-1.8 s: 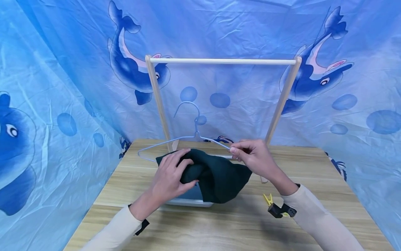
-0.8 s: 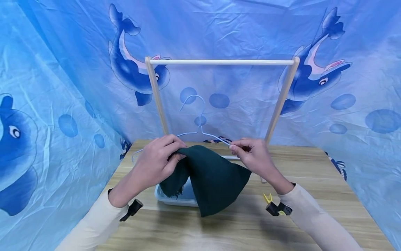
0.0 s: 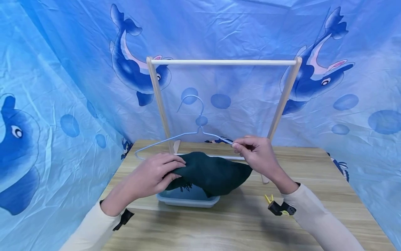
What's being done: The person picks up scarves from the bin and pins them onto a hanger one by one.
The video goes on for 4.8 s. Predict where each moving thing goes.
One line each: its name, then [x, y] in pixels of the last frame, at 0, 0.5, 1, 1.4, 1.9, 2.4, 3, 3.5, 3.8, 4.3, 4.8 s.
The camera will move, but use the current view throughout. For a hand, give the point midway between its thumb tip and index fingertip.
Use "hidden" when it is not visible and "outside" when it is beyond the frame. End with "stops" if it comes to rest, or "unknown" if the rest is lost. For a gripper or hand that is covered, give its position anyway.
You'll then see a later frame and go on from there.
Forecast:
light blue wire hanger: [200, 132] [199, 132] [198, 133] [198, 130] [198, 129] [202, 125] [203, 124] [203, 125] [203, 125] [200, 127] [203, 124]
dark green fringed scarf: [207, 172] [205, 171] [207, 182] [205, 182] [205, 177] [204, 168] [203, 168] [203, 168] [205, 168] [204, 169] [198, 173]
left hand: [178, 173] [192, 171] [193, 158] [193, 161] [196, 177] [181, 166] [155, 159] [162, 158] [167, 158] [166, 141] [165, 139]
right hand: [230, 146] [230, 146] [227, 147] [226, 145] [229, 144] [233, 140] [234, 139] [233, 139] stops

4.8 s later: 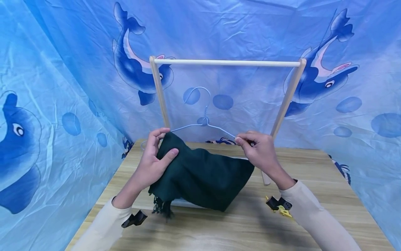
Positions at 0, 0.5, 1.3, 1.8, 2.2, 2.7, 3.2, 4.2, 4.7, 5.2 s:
light blue wire hanger: [206, 125] [205, 122] [200, 114] [195, 115] [194, 115] [195, 116] [193, 118] [194, 115] [198, 110] [196, 112]
dark green fringed scarf: [200, 174] [201, 176] [200, 171] [203, 175] [206, 176] [208, 176] [208, 171] [208, 178] stops
left hand: [168, 140] [163, 149] [157, 152] [210, 171] [215, 161] [215, 154] [217, 139] [229, 158] [231, 160] [232, 156]
right hand: [232, 140] [235, 137] [234, 127] [229, 127] [229, 128] [229, 128] [228, 132] [228, 129] stops

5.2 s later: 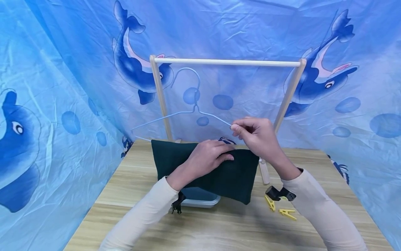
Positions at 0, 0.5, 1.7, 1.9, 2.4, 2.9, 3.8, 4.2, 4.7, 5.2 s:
light blue wire hanger: [196, 112] [197, 114] [201, 113] [202, 114] [203, 116] [202, 118] stops
left hand: [232, 156] [228, 157] [183, 155] [179, 155] [183, 159] [176, 153] [157, 132] [158, 130] [155, 135] [152, 139]

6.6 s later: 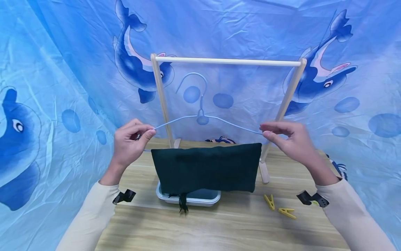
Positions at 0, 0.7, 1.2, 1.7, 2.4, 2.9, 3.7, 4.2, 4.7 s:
yellow clothespin: [287, 212] [287, 212] [287, 212] [287, 212] [285, 210] [280, 193] [262, 164] [239, 146] [201, 140]
right hand: [260, 130] [279, 163] [278, 190] [280, 207] [285, 215] [280, 196] [266, 166] [242, 145] [201, 139]

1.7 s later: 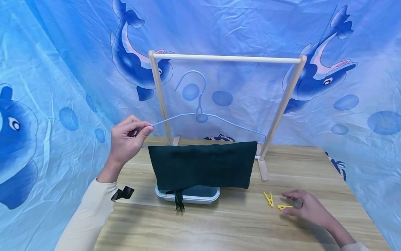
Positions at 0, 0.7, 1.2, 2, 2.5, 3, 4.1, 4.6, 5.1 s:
yellow clothespin: [284, 208] [284, 208] [280, 191] [263, 163] [240, 145] [201, 139] [164, 141] [160, 144] [159, 145]
right hand: [280, 204] [284, 213] [279, 194] [266, 164] [242, 143] [201, 137] [160, 135] [154, 138] [152, 141]

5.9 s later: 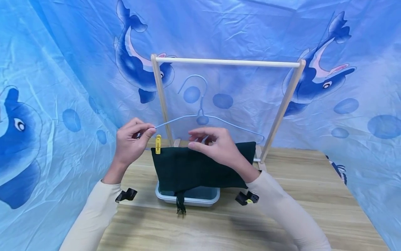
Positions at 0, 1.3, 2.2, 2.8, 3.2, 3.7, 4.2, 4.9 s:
yellow clothespin: [269, 203] [269, 203] [271, 202] [269, 200] [270, 196] [275, 189] [278, 171] [271, 150]
right hand: [186, 141] [260, 174] [264, 197] [262, 198] [264, 196] [269, 186] [277, 172] [273, 146]

